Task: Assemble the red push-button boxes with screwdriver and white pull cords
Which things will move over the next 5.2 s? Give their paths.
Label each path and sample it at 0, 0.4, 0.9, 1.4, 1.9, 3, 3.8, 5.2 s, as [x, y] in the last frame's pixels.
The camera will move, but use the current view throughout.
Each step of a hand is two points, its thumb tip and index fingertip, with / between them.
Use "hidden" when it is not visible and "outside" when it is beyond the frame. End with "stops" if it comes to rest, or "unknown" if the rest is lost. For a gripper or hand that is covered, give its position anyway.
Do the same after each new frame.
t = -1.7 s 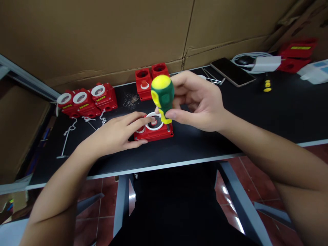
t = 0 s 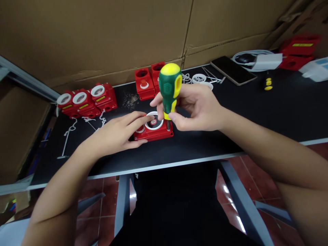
green and yellow screwdriver: [169, 90] [167, 91] [206, 47] [205, 60] [214, 47] hidden [214, 39] [173, 61]
red push-button box with white ring: [153, 128] [153, 128] [153, 128] [153, 128] [153, 128] [155, 127] [152, 121] [153, 115]
left hand: [145, 138]/[153, 119] [147, 138]/[153, 120] [147, 138]/[153, 120] [147, 137]/[161, 123] [147, 137]/[161, 122] [145, 134]/[161, 117] [139, 131]/[154, 111] [148, 126]/[148, 114]
right hand: [163, 121]/[149, 112] [156, 125]/[151, 117] [170, 85]/[173, 91] [170, 71]/[176, 81] [177, 66]/[185, 80] unknown

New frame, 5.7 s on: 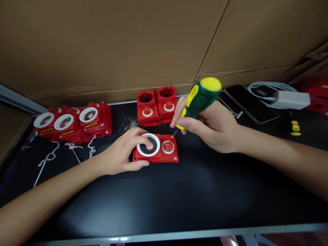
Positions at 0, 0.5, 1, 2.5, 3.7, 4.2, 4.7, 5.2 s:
green and yellow screwdriver: [196, 103] [195, 99] [192, 101] [188, 95] [216, 126] [205, 121] [202, 119] [209, 123]
red push-button box with white ring: [156, 148] [156, 148] [156, 148] [157, 149] [164, 162] stops
left hand: [149, 162]/[150, 147] [149, 161]/[150, 146] [149, 162]/[149, 146] [150, 163]/[150, 147] [155, 178]/[155, 159] stops
right hand: [171, 125]/[178, 129] [169, 121]/[178, 124] [168, 129]/[175, 119] [182, 82]/[175, 95] [182, 148]/[184, 112] [179, 142]/[193, 111] [184, 142]/[184, 114] [174, 151]/[191, 127]

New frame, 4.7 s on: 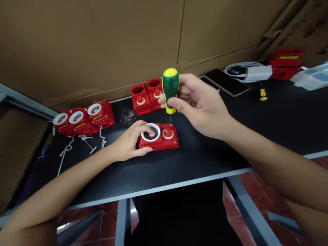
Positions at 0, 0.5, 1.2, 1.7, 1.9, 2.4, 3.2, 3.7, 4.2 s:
green and yellow screwdriver: [171, 89] [177, 92] [171, 93] [169, 91] [171, 93] [174, 93] [179, 97] [172, 95] [178, 95]
right hand: [160, 104]/[161, 90] [156, 114]/[170, 101] [158, 112]/[162, 103] [163, 108]/[160, 106] [161, 112]/[158, 106] [159, 113]/[163, 101] [158, 120]/[163, 109] [156, 119]/[168, 100] [156, 119]/[180, 105]

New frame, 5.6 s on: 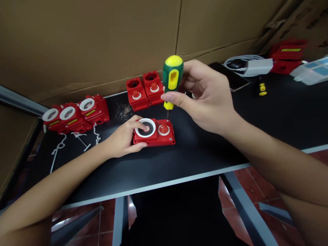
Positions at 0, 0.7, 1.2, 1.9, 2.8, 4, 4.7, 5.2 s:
green and yellow screwdriver: [172, 81] [168, 82] [173, 77] [168, 79] [165, 78] [173, 76] [166, 77] [186, 82]
right hand: [156, 103]/[162, 83] [153, 109]/[160, 88] [158, 98]/[162, 92] [156, 108]/[162, 88] [156, 107]/[160, 94] [161, 99]/[160, 90] [158, 106]/[151, 88] [153, 103]/[162, 101]

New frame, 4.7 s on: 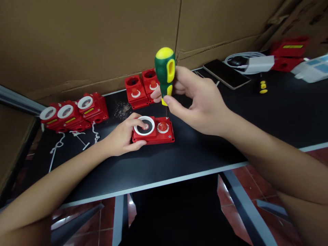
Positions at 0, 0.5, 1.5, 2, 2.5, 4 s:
green and yellow screwdriver: [166, 74] [186, 79] [174, 78] [178, 73] [170, 75] [172, 112]
right hand: [157, 103]/[151, 85] [153, 100]/[162, 99] [154, 108]/[163, 96] [158, 99]/[158, 90] [154, 103]/[158, 85] [163, 117]/[170, 118]

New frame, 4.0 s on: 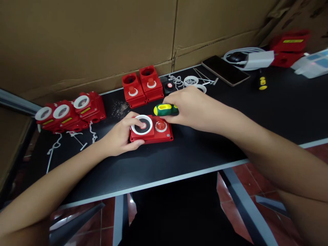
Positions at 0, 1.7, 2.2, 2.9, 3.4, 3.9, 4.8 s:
green and yellow screwdriver: [170, 110] [228, 23] [195, 71] [186, 79] [182, 80] [185, 79] [177, 83]
red push-button box with white ring: [151, 130] [151, 129] [152, 128] [152, 123] stops
right hand: [161, 116]/[168, 117] [163, 76]/[176, 84] [170, 88]/[180, 104] [163, 99]/[175, 104] [157, 104]/[172, 105] [159, 103]/[179, 105] [160, 122]/[165, 106]

